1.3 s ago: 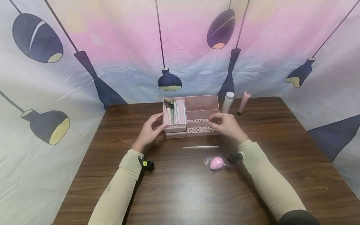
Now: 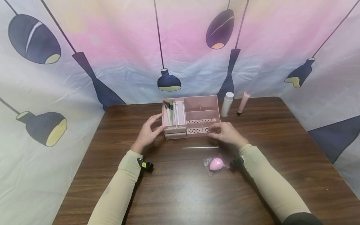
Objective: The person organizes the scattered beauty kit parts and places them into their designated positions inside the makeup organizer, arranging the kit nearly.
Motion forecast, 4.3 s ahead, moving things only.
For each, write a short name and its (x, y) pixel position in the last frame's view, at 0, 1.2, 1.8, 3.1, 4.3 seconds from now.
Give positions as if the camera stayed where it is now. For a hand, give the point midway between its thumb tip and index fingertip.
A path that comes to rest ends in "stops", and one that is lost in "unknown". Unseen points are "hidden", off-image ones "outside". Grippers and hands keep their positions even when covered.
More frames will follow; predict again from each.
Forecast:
thin white makeup brush: (200, 148) (200, 148) (200, 148) (201, 145) (204, 137)
right hand: (204, 133) (202, 142) (202, 145) (204, 146) (207, 137)

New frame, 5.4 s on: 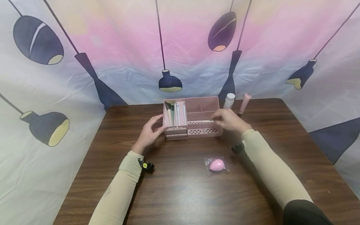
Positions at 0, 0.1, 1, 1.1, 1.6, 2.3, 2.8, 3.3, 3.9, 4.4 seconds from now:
right hand: (208, 120) (208, 119) (206, 117) (205, 117) (205, 121) (207, 133) (208, 139) (208, 147) (209, 153) (209, 160)

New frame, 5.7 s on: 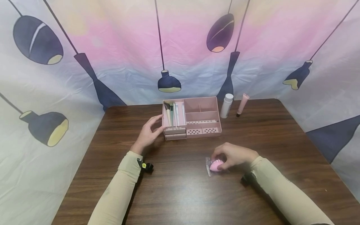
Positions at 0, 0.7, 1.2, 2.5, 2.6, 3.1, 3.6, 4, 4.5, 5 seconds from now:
pink makeup sponge in clear wrapper: (216, 165) (214, 160) (212, 155) (203, 133) (202, 132) (198, 126) (195, 126) stops
right hand: (211, 166) (209, 160) (207, 156) (198, 132) (197, 131) (193, 125) (190, 125) (191, 123) (198, 117) (209, 105)

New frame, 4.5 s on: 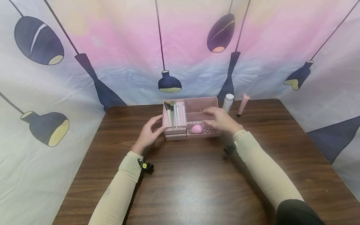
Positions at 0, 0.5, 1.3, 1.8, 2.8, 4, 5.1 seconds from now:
pink cosmetic tube: (243, 104) (243, 104) (243, 104) (243, 104) (243, 104) (243, 105) (236, 89)
right hand: (198, 117) (209, 105) (231, 90) (240, 88) (243, 93) (243, 99) (236, 81)

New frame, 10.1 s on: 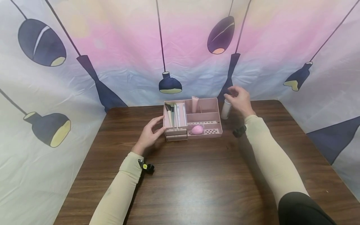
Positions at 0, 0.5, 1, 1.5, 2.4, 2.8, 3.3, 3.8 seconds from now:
white bottle: (227, 108) (227, 107) (227, 106) (226, 96) (211, 95) (209, 97) (209, 98) hidden
right hand: (223, 92) (224, 97) (225, 96) (227, 85) (212, 85) (209, 87) (208, 88) unknown

